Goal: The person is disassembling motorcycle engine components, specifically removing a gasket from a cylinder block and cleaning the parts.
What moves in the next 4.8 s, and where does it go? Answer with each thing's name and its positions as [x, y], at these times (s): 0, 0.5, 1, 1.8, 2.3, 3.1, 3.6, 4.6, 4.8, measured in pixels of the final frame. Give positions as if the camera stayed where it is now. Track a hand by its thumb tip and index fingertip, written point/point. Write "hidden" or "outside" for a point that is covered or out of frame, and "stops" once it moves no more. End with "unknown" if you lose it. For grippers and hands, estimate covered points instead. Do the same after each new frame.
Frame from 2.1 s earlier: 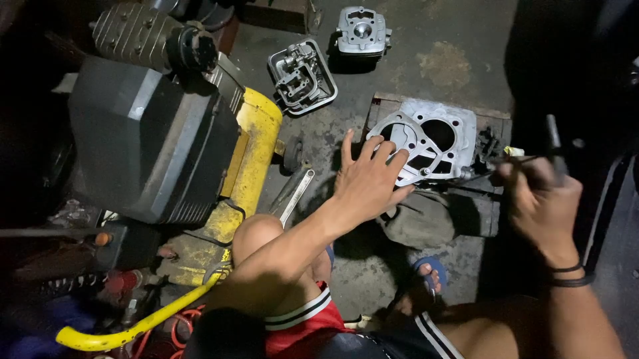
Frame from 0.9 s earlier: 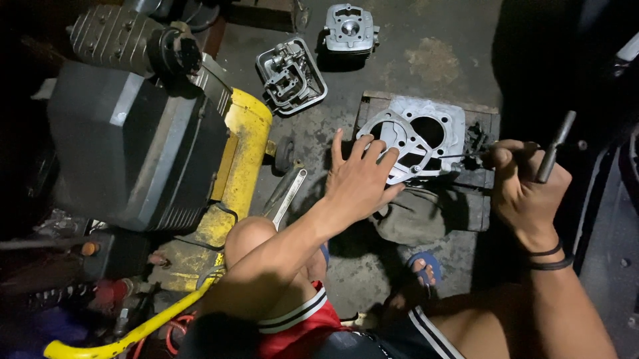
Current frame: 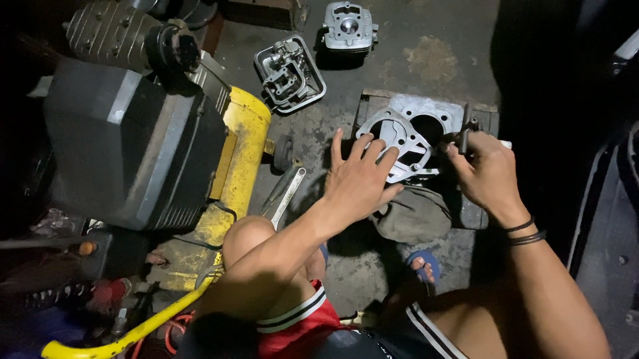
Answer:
right hand: [454, 151]/[460, 151] [450, 150]/[462, 147] [449, 150]/[458, 147] [450, 147]/[448, 147] [448, 147]/[449, 144] [449, 149]/[450, 144] [444, 145]/[449, 147] [441, 148]/[455, 150] [445, 146]/[453, 153]

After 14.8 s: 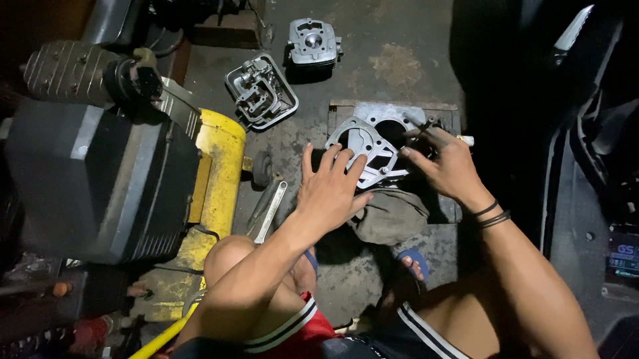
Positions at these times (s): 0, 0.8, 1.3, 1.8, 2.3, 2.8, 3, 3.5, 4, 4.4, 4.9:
gray metal cylinder gasket: [361, 152] [362, 151] [361, 152] [361, 152] [359, 152] [355, 157] [354, 159] stops
left hand: [368, 193]/[363, 157] [369, 193]/[363, 157] [369, 193]/[363, 158] [369, 194]/[363, 157] [369, 187]/[361, 155] [367, 189]/[353, 157] [369, 190]/[353, 158] [377, 201]/[354, 168] [375, 202]/[355, 167] [372, 201]/[367, 163] [366, 192]/[361, 166]
right hand: [405, 153]/[415, 149] [409, 149]/[415, 148] [407, 152]/[424, 153] [406, 150]/[416, 149] [407, 150]/[412, 146] [409, 149]/[413, 148] [408, 148]/[410, 147] [408, 149]/[417, 149] [408, 148]/[417, 143] [414, 195]/[423, 190] [406, 204]/[414, 192]

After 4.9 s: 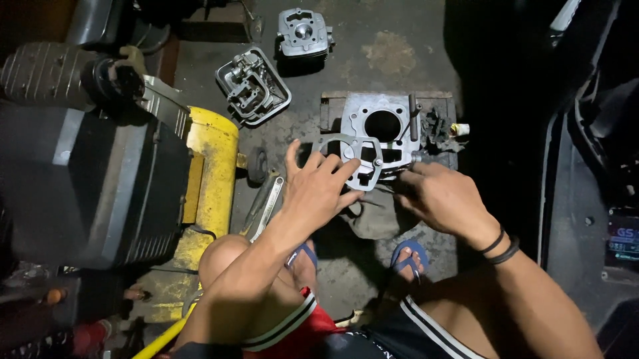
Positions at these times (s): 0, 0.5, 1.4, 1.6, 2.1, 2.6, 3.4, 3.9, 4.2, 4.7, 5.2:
small metal spanner: [393, 177] [399, 161] [390, 166] [390, 166] [393, 169] [389, 167] [387, 167] [394, 166] [388, 162] stops
left hand: [361, 189]/[355, 162] [361, 189]/[355, 165] [361, 192]/[355, 167] [361, 192]/[355, 167] [360, 191]/[356, 167] [361, 191]/[356, 165] [360, 190]/[355, 167] [360, 189]/[355, 167] [360, 190]/[355, 165] [358, 190]/[354, 165] [346, 187]/[345, 155]
right hand: [402, 199]/[411, 187] [402, 165]/[407, 159] [394, 178]/[397, 172] [394, 177]/[395, 172] [407, 173]/[402, 166] [398, 173]/[393, 168] [387, 172]/[394, 167] [415, 168]/[418, 163] [401, 176]/[391, 164] stops

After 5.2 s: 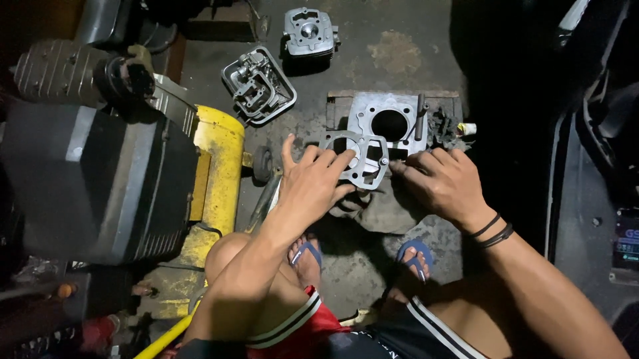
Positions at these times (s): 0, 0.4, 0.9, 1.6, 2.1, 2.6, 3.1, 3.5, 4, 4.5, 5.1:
gray metal cylinder gasket: [354, 158] [355, 159] [353, 162] [355, 163] [368, 167] stops
small metal spanner: [393, 164] [394, 164] [402, 163] [411, 184] hidden hidden hidden hidden hidden hidden hidden
left hand: [350, 186]/[350, 154] [338, 182]/[343, 162] [349, 187]/[341, 178] [358, 196]/[345, 174] [379, 162]/[379, 156] [384, 160]/[377, 152] [380, 165]/[375, 153] [378, 166]/[380, 160] [381, 166]/[371, 167] [377, 166]/[377, 150] [379, 168]/[378, 158]
right hand: [405, 170]/[397, 164] [406, 172]/[398, 166] [410, 169]/[422, 167] [420, 194]/[432, 189] [387, 178]/[384, 180] [384, 175]/[381, 182] stops

